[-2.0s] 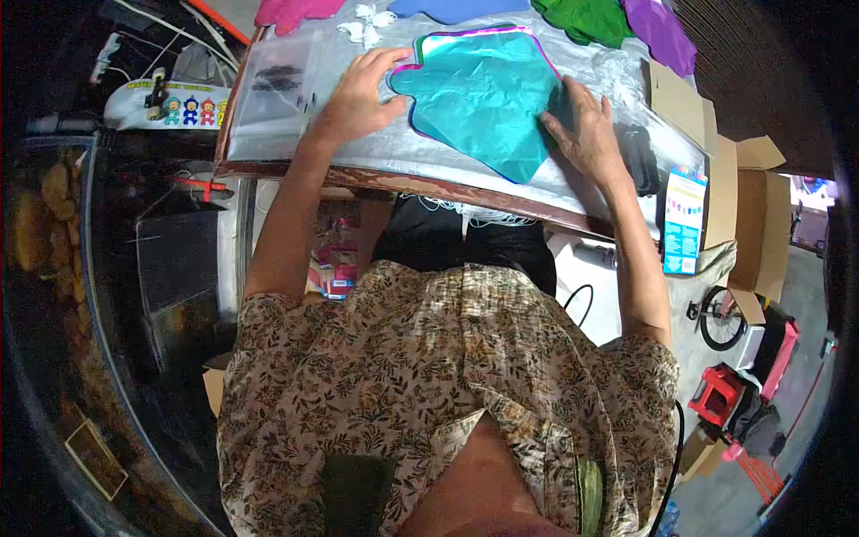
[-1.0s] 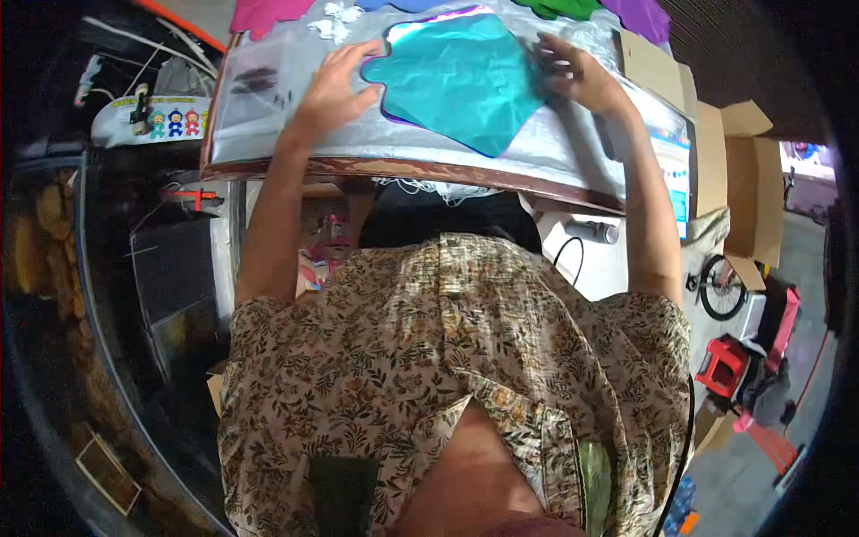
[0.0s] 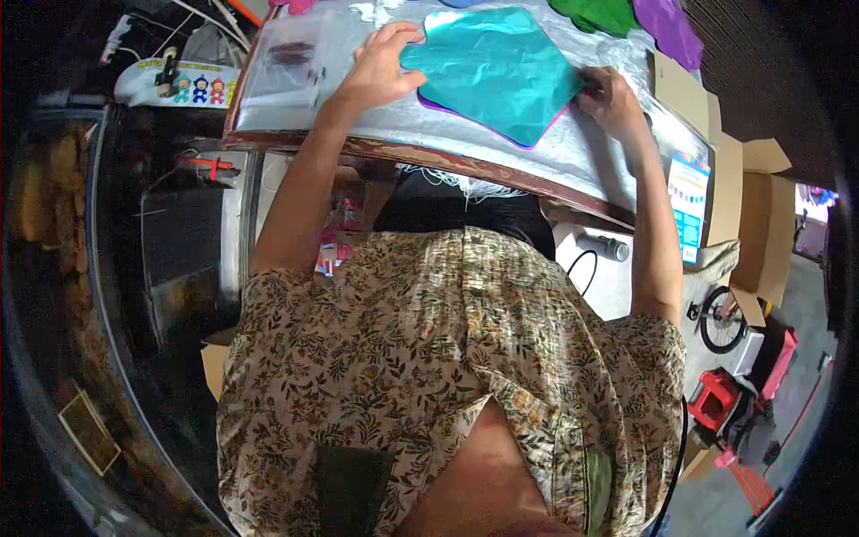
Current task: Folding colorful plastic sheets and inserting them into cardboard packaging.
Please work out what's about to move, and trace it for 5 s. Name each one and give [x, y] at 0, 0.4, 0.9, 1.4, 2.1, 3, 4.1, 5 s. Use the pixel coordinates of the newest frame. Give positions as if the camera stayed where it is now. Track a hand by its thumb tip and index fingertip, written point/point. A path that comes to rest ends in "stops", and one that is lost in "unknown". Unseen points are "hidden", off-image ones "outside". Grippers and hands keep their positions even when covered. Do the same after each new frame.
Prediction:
left hand: [416, 73]/[421, 40] [410, 70]/[418, 36] [412, 89]/[414, 69] [407, 88]/[408, 70] [417, 52]/[418, 47] [412, 77]/[428, 46] [434, 115]/[453, 94] [437, 86]/[434, 68]
right hand: [582, 96]/[585, 70] [584, 96]/[586, 74] [583, 97]/[587, 77] [585, 97]/[589, 77] [583, 78]/[580, 69] [591, 102]/[587, 77] [573, 117]/[547, 91] [557, 114]/[560, 99]

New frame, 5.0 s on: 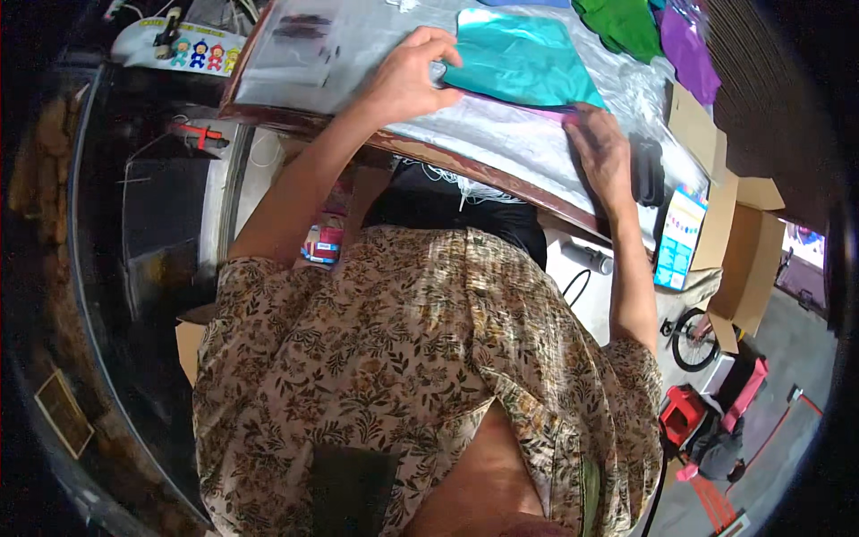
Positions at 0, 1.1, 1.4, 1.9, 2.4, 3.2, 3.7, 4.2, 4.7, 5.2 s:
left hand: [455, 82]/[454, 64] [458, 75]/[432, 76] [458, 74]/[432, 71] [439, 68]/[430, 54] [509, 98]/[511, 86] [510, 107]/[509, 91] [509, 108]/[509, 91] [512, 105]/[510, 90] [509, 99]/[508, 83] [507, 96]/[504, 81]
right hand: [570, 129]/[576, 115] [571, 127]/[582, 110] [471, 141]/[483, 90] [526, 160]/[543, 111] [528, 151]/[543, 106] [550, 46]/[565, 45] [552, 73]/[563, 77] [554, 80]/[551, 70] [558, 71]/[563, 61] [557, 98]/[550, 87]

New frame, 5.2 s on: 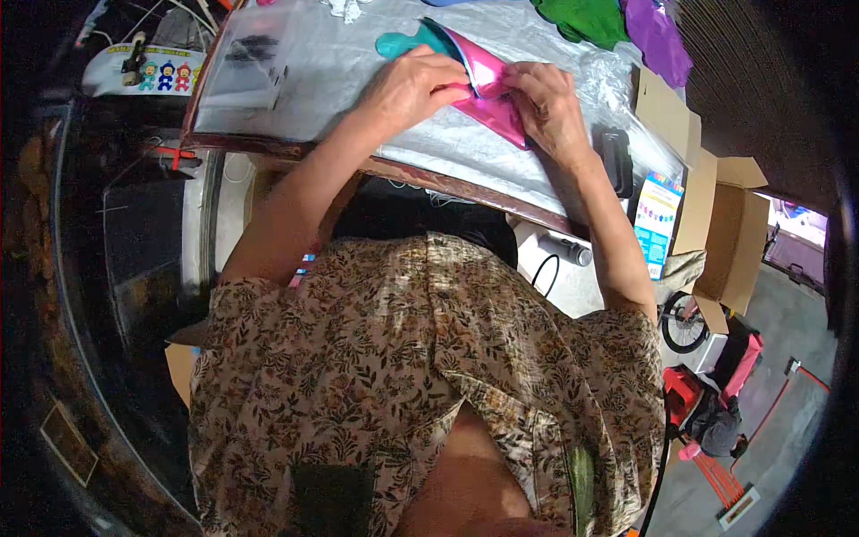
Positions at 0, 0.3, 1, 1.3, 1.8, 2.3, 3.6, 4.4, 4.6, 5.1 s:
stack of teal and pink foil sheets: [475, 81] [479, 78] [482, 88] [481, 87] [480, 86] [482, 85] [485, 95] stops
left hand: [465, 97]/[462, 82] [458, 74]/[460, 56] [472, 61]/[479, 56] [473, 57]/[477, 55] [479, 49]/[494, 37] [465, 96]/[477, 83] [474, 117]/[480, 98] [493, 134]/[478, 103] [493, 133]/[479, 100] [479, 102]/[476, 78]
right hand: [518, 95]/[509, 84] [502, 110]/[496, 100] [485, 121]/[481, 107] [482, 123]/[478, 108] [476, 126]/[472, 112] [484, 114]/[486, 110] [506, 123]/[522, 145] [511, 49]/[527, 67] [514, 30]/[529, 50] [497, 114]/[493, 101]

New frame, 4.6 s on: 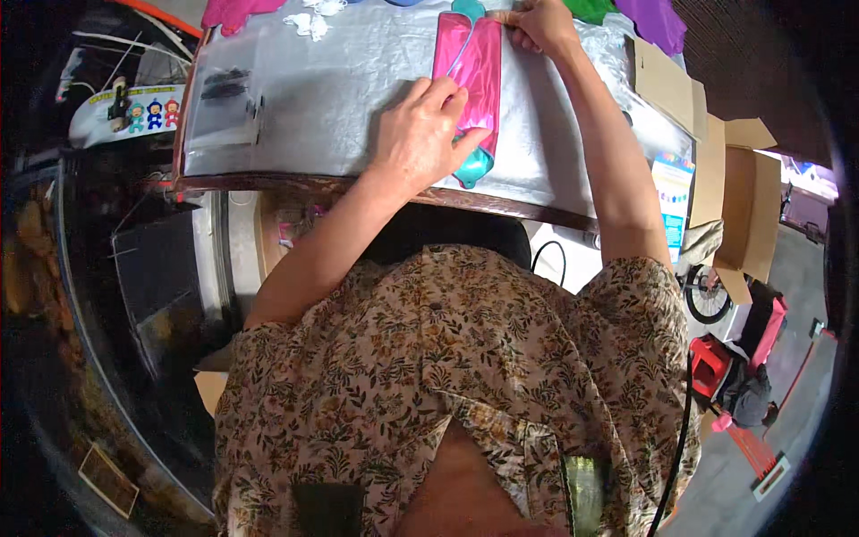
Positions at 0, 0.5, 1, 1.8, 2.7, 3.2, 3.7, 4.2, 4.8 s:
stack of teal and pink foil sheets: [468, 89] [468, 88] [460, 90] [464, 91] [460, 55] [458, 47] [455, 44] [443, 65] [439, 81]
left hand: [482, 133]/[462, 100] [462, 101]/[456, 76] [420, 74]/[432, 61] [426, 101]/[445, 96] [432, 87]/[417, 85] [453, 42]/[411, 37] [439, 30]/[407, 29] [426, 49]/[444, 43] [420, 62]/[429, 49]
right hand: [490, 15]/[510, 34] [484, 110]/[478, 98] [480, 109]/[476, 94] [504, 100]/[480, 87] [491, 90]/[491, 85] [482, 74]/[489, 79] [481, 68]/[489, 66] [485, 118]/[487, 122] [489, 113]/[491, 107]

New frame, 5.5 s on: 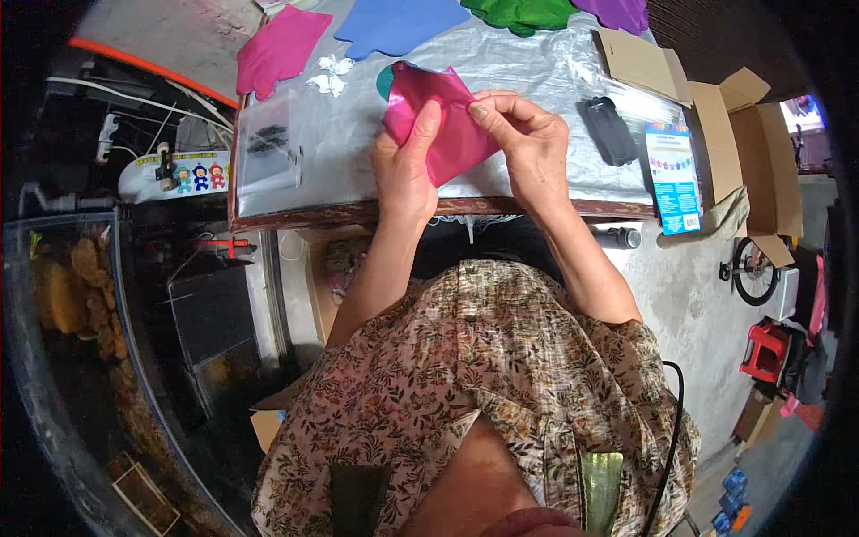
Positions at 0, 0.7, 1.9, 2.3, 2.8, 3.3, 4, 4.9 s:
stack of teal and pink foil sheets: [440, 121] [447, 129] [448, 132] [454, 135] [436, 132] [468, 138] [484, 116] [480, 121]
left hand: [428, 108]/[428, 93] [453, 117]/[443, 101] [458, 115]/[449, 102] [466, 115]/[459, 105] [424, 94]/[422, 89] [476, 106]/[471, 106] [467, 121]/[466, 102] [457, 147]/[456, 141]
right hand: [475, 111]/[471, 112] [480, 108]/[471, 106] [479, 112]/[479, 106] [484, 109]/[476, 109] [489, 145]/[484, 145] [495, 120]/[493, 116] [525, 91]/[519, 89] [519, 134]/[519, 125]

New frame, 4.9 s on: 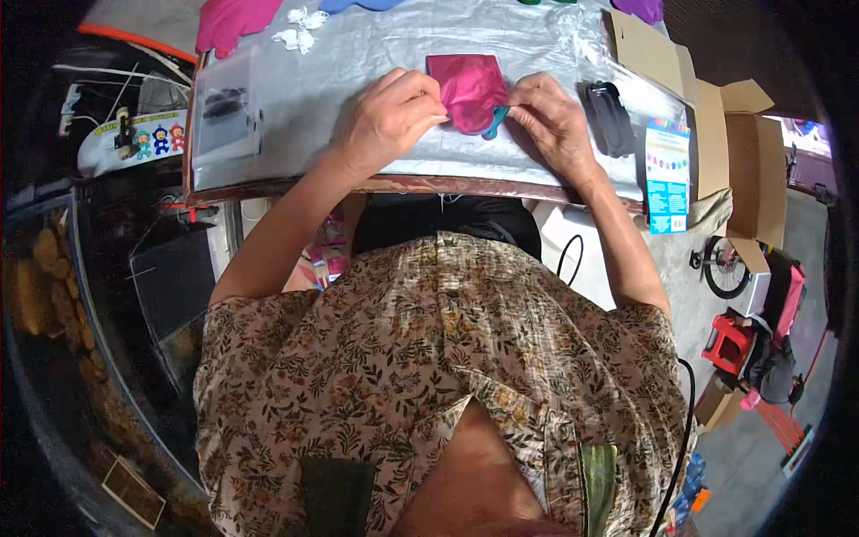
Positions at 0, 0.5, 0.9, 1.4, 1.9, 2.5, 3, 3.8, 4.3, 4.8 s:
stack of teal and pink foil sheets: [468, 91] [462, 91] [461, 89] [460, 90] [458, 89] [457, 93] [456, 87] [466, 103] [477, 106] [474, 111]
left hand: [440, 118]/[439, 111] [443, 126]/[430, 118] [448, 121]/[427, 113] [447, 115]/[429, 116] [446, 114]/[422, 112] [439, 121]/[430, 117] [429, 113]/[428, 109] [434, 62]/[456, 57] [461, 80]/[451, 88] [463, 85]/[451, 88]
right hand: [511, 110]/[512, 101] [501, 116]/[507, 116] [494, 110]/[501, 109] [496, 107]/[507, 108] [492, 129]/[474, 111] [495, 125]/[475, 112] [489, 122]/[479, 106] [502, 81]/[497, 75] [507, 83]/[497, 92] [497, 82]/[493, 91]

